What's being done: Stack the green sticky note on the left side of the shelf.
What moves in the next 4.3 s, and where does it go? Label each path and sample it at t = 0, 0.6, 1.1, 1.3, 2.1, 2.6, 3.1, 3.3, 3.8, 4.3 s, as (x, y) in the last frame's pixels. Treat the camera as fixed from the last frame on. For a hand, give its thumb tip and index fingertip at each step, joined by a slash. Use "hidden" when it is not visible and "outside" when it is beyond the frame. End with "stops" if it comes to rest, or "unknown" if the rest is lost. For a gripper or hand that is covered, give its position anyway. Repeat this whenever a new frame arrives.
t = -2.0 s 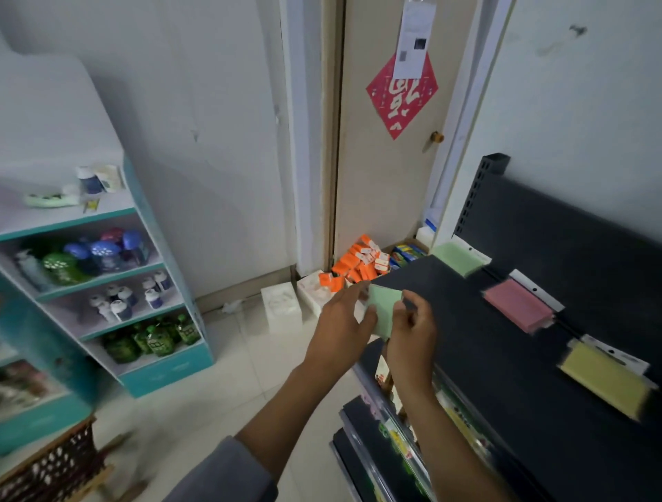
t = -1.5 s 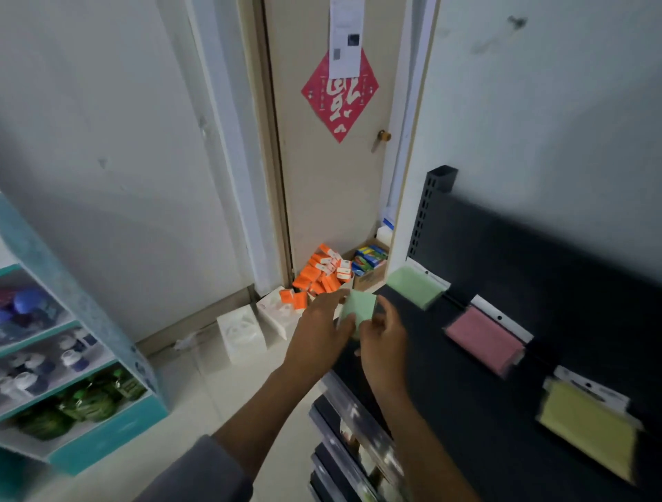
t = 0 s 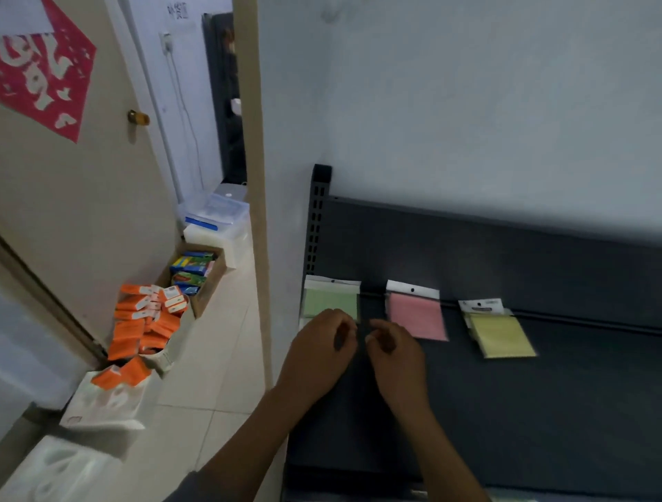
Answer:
left hand: (354, 333)/(355, 333) (455, 343)/(453, 344) outside outside outside outside outside outside outside outside
right hand: (371, 340)/(368, 324) (482, 367)/(490, 351) outside outside outside outside outside outside outside outside

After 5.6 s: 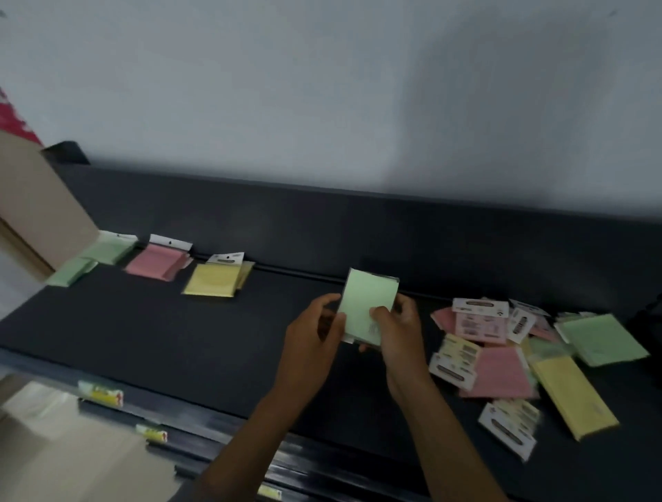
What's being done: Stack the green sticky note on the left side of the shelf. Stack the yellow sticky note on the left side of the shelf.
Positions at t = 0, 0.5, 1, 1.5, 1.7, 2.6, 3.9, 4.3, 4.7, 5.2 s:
green sticky note pack: (367, 305) (174, 307) outside outside outside (58, 231) (103, 247) (103, 247) hidden hidden
left hand: (341, 315)/(338, 295) (136, 319)/(137, 304) outside outside outside (38, 225)/(30, 208) (111, 253)/(116, 246) (177, 326)/(189, 312) (243, 406)/(255, 392) (303, 497)/(321, 476)
right hand: (374, 309)/(382, 294) (181, 304)/(191, 292) outside outside outside (83, 234)/(80, 236) (127, 260)/(128, 249) (190, 338)/(199, 324) (235, 417)/(245, 401) outside

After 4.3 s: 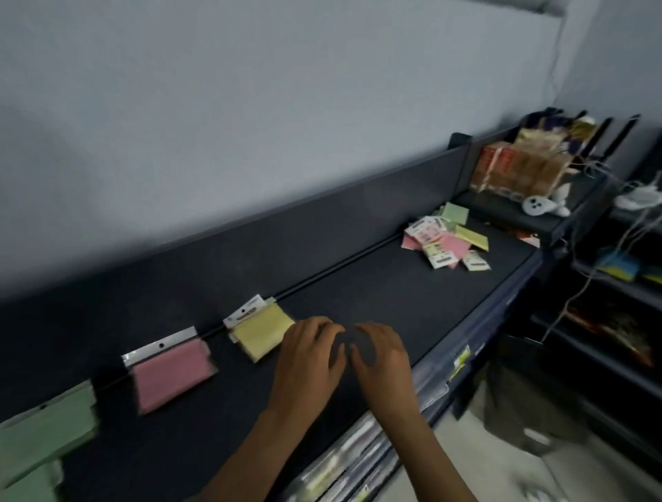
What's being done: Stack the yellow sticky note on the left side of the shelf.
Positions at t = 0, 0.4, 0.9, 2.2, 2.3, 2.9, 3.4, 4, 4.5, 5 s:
yellow sticky note pack: (472, 238) (472, 238) (472, 238) (472, 238) (472, 238) (483, 239) (477, 241) (498, 223) (493, 228) (459, 240)
left hand: (341, 348)/(338, 331) (442, 330)/(444, 313) (499, 331)/(498, 313) (494, 252)/(495, 241) (493, 248)/(493, 239) (482, 235)/(486, 226) (479, 233)/(471, 229) (503, 215)/(496, 214) (495, 212)/(499, 207) (463, 224)/(461, 221)
right hand: (354, 349)/(355, 331) (452, 333)/(451, 318) (509, 334)/(510, 325) (499, 253)/(492, 253) (497, 250)/(498, 250) (487, 239)/(480, 227) (483, 241)/(475, 238) (505, 217)/(511, 220) (500, 218)/(501, 208) (469, 226)/(467, 229)

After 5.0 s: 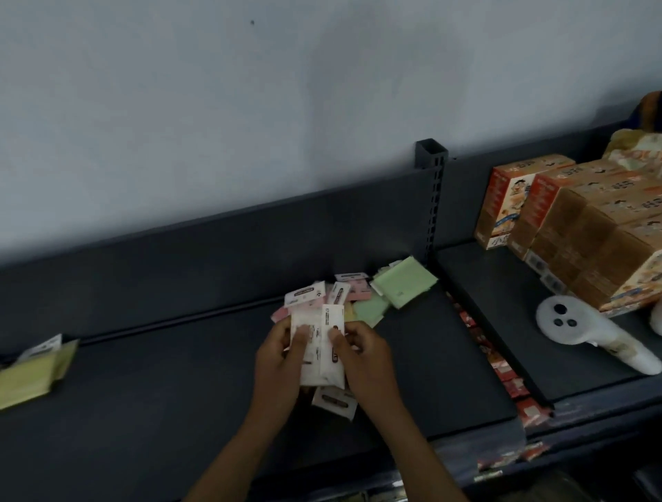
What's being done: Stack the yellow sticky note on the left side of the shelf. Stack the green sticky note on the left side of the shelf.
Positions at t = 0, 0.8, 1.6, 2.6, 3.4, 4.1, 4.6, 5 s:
yellow sticky note pack: (318, 346) (118, 409) outside outside (39, 378) (48, 369) stops
left hand: (305, 328)/(310, 319) (79, 402)/(96, 401) outside outside outside outside outside outside
right hand: (333, 330)/(331, 333) (125, 385)/(126, 388) outside outside (38, 374)/(48, 357) (10, 406)/(20, 390) outside/(47, 489) outside

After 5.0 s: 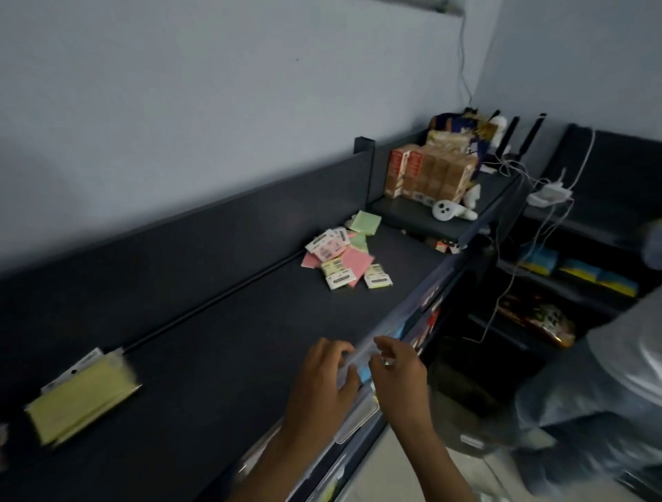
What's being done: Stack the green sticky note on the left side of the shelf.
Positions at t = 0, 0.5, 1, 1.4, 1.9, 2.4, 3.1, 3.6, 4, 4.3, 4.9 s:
green sticky note pack: (365, 223) (365, 223) (365, 223) (365, 223) (366, 221) (370, 222) (387, 234) (384, 247) (348, 289) (316, 318) (182, 476)
left hand: (356, 371)/(355, 357) (382, 318)/(385, 306) (386, 289)/(388, 279) (384, 236)/(385, 227) (372, 225)/(372, 216) (370, 222)/(364, 212) (384, 217)/(379, 210) (374, 236)/(372, 231) (336, 280)/(328, 277) (310, 320)/(299, 324) outside
right hand: (378, 355)/(377, 336) (405, 300)/(404, 287) (400, 280)/(395, 268) (393, 236)/(390, 226) (366, 230)/(372, 207) (373, 222)/(375, 206) (399, 213)/(397, 215) (392, 226)/(393, 230) (351, 266)/(362, 277) (316, 294)/(329, 309) (186, 430)/(204, 445)

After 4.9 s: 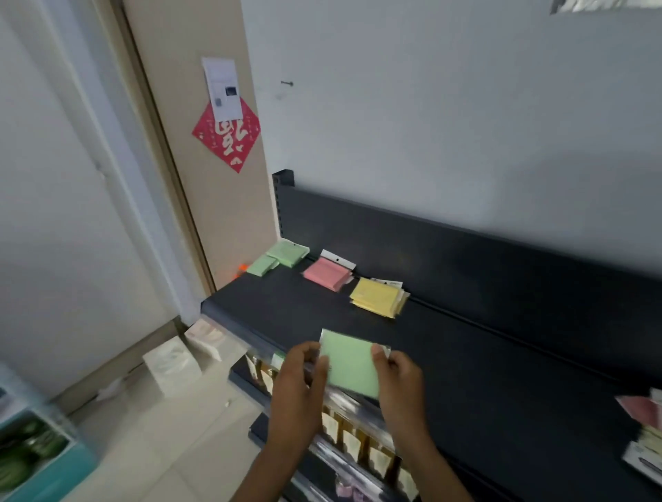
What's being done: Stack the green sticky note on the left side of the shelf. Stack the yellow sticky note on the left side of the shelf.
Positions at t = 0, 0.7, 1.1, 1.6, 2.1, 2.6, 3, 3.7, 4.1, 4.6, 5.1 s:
green sticky note pack: (353, 363) (197, 338) (198, 290) (217, 260) (257, 248) (271, 264) (268, 262) (269, 263) (269, 263) hidden hidden
left hand: (323, 355)/(321, 347) (160, 355)/(162, 331) (164, 304)/(172, 285) (185, 265)/(194, 252) (230, 246)/(237, 235) (254, 262)/(257, 253) (249, 258)/(252, 254) (262, 275)/(270, 278) (320, 321)/(325, 328) (429, 451)/(451, 437) outside
right hand: (374, 349)/(373, 369) (220, 332)/(214, 333) (215, 284)/(211, 283) (235, 262)/(228, 260) (268, 251)/(270, 245) (276, 269)/(283, 261) (273, 273)/(277, 265) (283, 280)/(287, 272) (346, 336)/(353, 331) (463, 485)/(494, 477) outside

